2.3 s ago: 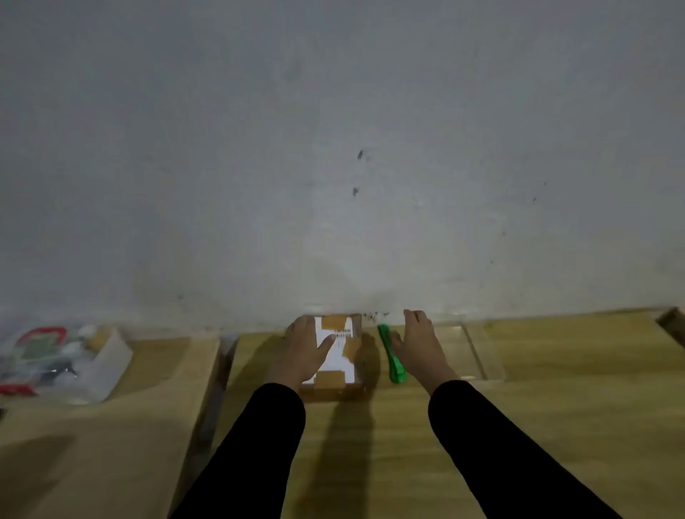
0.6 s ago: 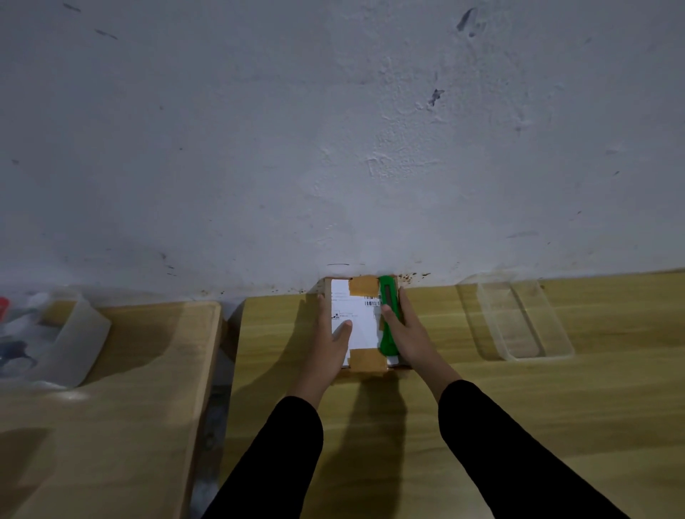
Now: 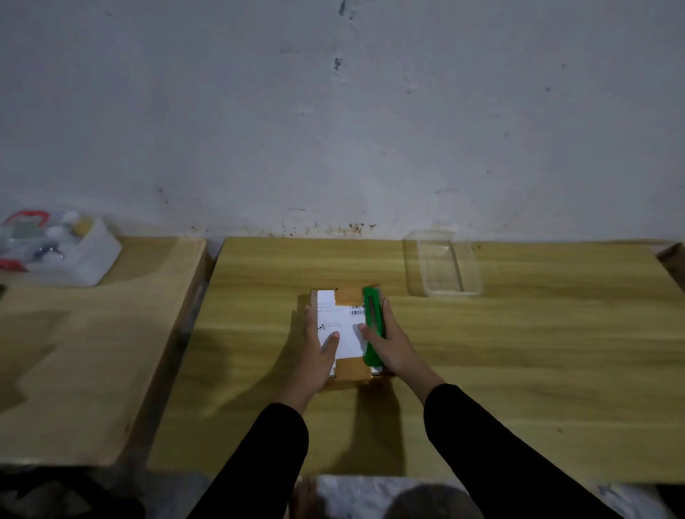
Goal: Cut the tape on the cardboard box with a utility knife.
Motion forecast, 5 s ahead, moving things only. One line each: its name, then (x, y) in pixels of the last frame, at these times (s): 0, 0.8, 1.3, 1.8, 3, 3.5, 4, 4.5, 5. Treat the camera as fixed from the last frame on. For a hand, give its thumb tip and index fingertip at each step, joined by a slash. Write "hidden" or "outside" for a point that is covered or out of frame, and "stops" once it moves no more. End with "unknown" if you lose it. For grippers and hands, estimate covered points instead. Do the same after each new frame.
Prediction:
cardboard box with white label: (349, 335) (362, 335) (343, 321) (342, 317) (348, 314) (358, 321) (371, 317) stops
green utility knife: (374, 324) (414, 318) (391, 292) (390, 290) (423, 325) (431, 315) (429, 316) (415, 309) (420, 322)
left hand: (336, 330)/(311, 304) (333, 339)/(322, 316) (319, 300)/(297, 288) (322, 299)/(295, 280) (325, 307)/(289, 293) (337, 323)/(315, 302) (369, 327)/(337, 298) stops
right hand: (359, 321)/(387, 293) (416, 331)/(414, 298) (397, 300)/(393, 283) (397, 298)/(393, 281) (433, 332)/(429, 318) (440, 322)/(432, 312) (438, 323)/(429, 311) (423, 316)/(417, 316) (431, 332)/(427, 333)

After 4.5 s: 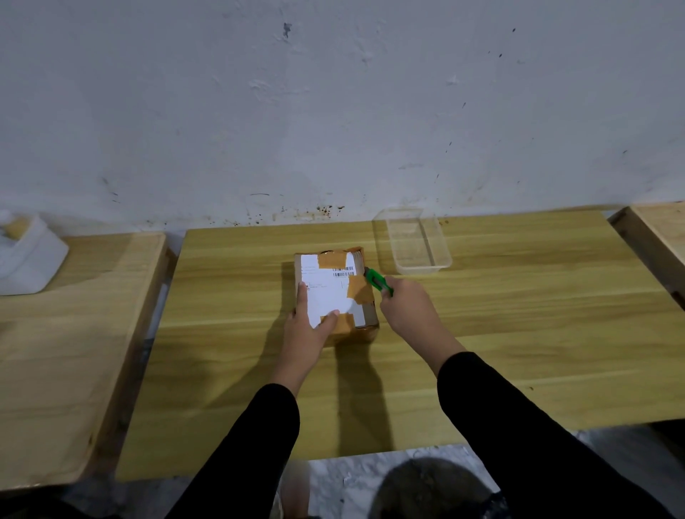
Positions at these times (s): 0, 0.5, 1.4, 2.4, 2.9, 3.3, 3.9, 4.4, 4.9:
cardboard box with white label: (335, 295) (337, 295) (337, 296) (336, 298) (337, 299) (335, 300) (337, 304) (317, 283) (325, 291)
green utility knife: (379, 282) (384, 295) (392, 317) (383, 298) (389, 310) (395, 324) (407, 299) (396, 275) (379, 273)
left hand: (335, 307)/(301, 279) (337, 309)/(300, 281) (337, 311)/(297, 288) (338, 312)/(297, 289) (338, 312)/(297, 289) (337, 312)/(295, 291) (346, 283)/(327, 242) (302, 276)/(273, 257) (310, 295)/(279, 273)
right hand: (388, 289)/(382, 291) (396, 304)/(393, 306) (405, 333)/(401, 329) (397, 307)/(391, 306) (404, 324)/(399, 311) (412, 336)/(405, 331) (415, 308)/(408, 292) (404, 282)/(398, 266) (389, 280)/(382, 280)

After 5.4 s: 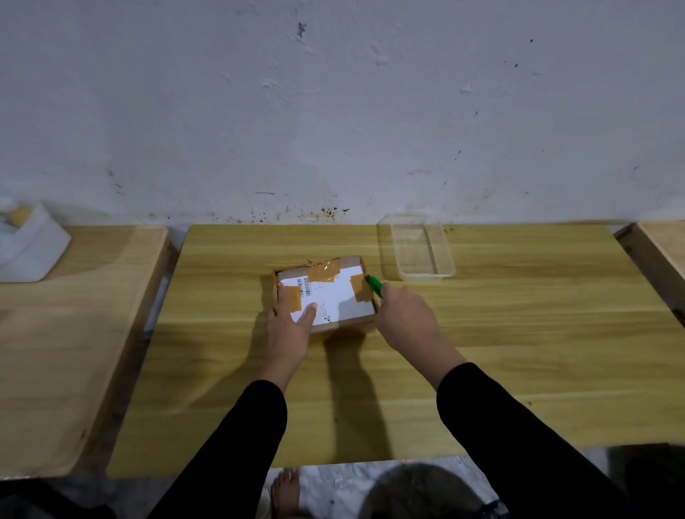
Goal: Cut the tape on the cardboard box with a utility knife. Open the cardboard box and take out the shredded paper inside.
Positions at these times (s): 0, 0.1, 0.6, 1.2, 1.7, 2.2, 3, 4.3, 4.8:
cardboard box with white label: (324, 296) (325, 297) (325, 298) (318, 297) (298, 282) (294, 270) (297, 271) (327, 317) (326, 320)
green utility knife: (377, 287) (379, 291) (388, 322) (396, 306) (381, 286) (362, 249) (358, 240) (358, 250) (358, 250)
left hand: (312, 300)/(279, 280) (312, 300)/(279, 280) (311, 301)/(281, 281) (291, 317)/(261, 305) (257, 272)/(247, 272) (257, 245)/(247, 235) (259, 248)/(249, 236) (279, 309)/(275, 299) (275, 318)/(274, 306)
right hand: (390, 301)/(386, 298) (393, 306)/(389, 300) (401, 337)/(397, 323) (399, 315)/(404, 295) (379, 304)/(387, 279) (360, 262)/(369, 244) (357, 250)/(369, 238) (372, 341)/(385, 338) (345, 348)/(342, 337)

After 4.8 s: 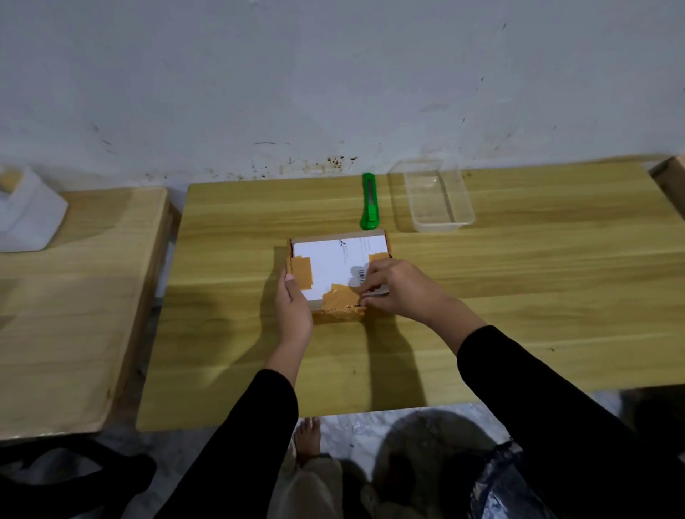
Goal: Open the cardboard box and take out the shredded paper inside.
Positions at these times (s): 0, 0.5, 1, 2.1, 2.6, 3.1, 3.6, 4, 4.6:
cardboard box with white label: (339, 274) (340, 276) (342, 277) (347, 263) (349, 258) stops
bunch of white shredded paper: hidden hidden (323, 274) (323, 274) (323, 274) (345, 271) stops
left hand: (286, 274)/(284, 263) (286, 274)/(285, 266) (292, 279)/(291, 269) (292, 276)/(284, 256) (294, 269)/(287, 251) (350, 311)/(326, 245) (345, 310)/(334, 260) (345, 309)/(335, 262) (343, 293)/(334, 262)
right hand: (361, 301)/(357, 291) (358, 304)/(355, 307) (359, 282)/(357, 283) (373, 222)/(383, 194) (379, 236)/(386, 208) (361, 302)/(340, 241) (352, 307)/(339, 255) (350, 306)/(341, 264) (348, 292)/(346, 261)

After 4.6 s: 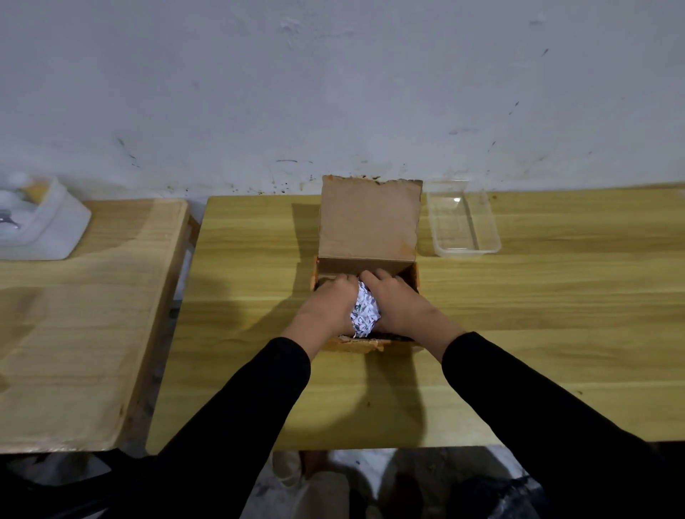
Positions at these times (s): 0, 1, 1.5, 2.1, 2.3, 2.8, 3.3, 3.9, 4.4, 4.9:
bunch of white shredded paper: (365, 309) (410, 273) (592, 327) (553, 344) (557, 348) (546, 342) stops
small white paper strip: hidden hidden (340, 286) (340, 286) (340, 286) (340, 286) (340, 286) (340, 286) (340, 286) (388, 280)
left hand: (360, 321)/(352, 287) (389, 286)/(385, 245) (555, 339)/(563, 293) (530, 358)/(545, 301) (537, 354)/(543, 304) (534, 311)/(529, 293) (336, 271)/(324, 251) (332, 268)/(317, 248) (326, 267)/(320, 247) (325, 268)/(320, 249)
right hand: (366, 320)/(364, 286) (407, 283)/(402, 239) (565, 343)/(575, 299) (553, 368)/(552, 308) (567, 359)/(568, 311) (571, 323)/(564, 290) (412, 310)/(397, 298) (397, 315)/(389, 317) (350, 292)/(344, 280) (339, 292)/(333, 292)

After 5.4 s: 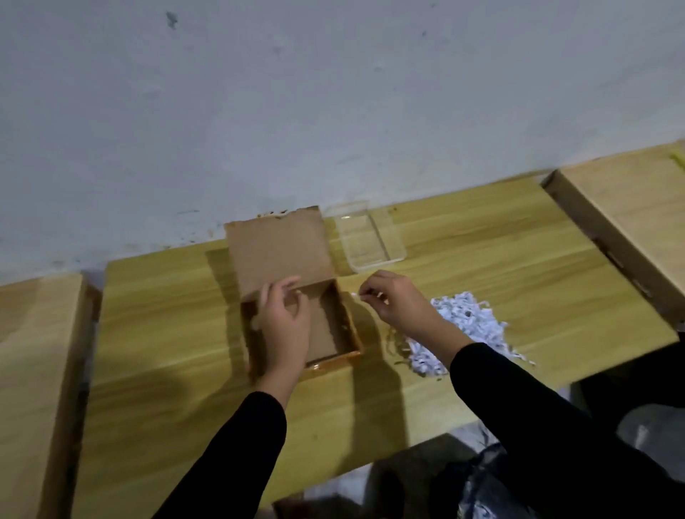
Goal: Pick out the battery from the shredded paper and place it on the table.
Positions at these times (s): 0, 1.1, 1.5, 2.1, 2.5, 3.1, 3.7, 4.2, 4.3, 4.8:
bunch of white shredded paper: (458, 333) (446, 335) (443, 335) (440, 336) stops
copper and black battery pack: hidden hidden (435, 319) (435, 319) (427, 318) (432, 318) (431, 315) (437, 290) (447, 271) (439, 227)
left hand: (297, 295)/(298, 279) (439, 321)/(438, 292) (421, 342)/(408, 310) (422, 350)/(401, 310) (424, 351)/(402, 308) (423, 352)/(393, 309) (427, 354)/(390, 313) (427, 354)/(392, 312) stops
right hand: (367, 300)/(364, 299) (468, 318)/(459, 295) (498, 327)/(491, 312) (502, 339)/(491, 331) (433, 318)/(423, 299) (448, 312)/(442, 303) (438, 320)/(430, 306) (439, 301)/(431, 282) (448, 282)/(441, 263) (443, 237)/(445, 227)

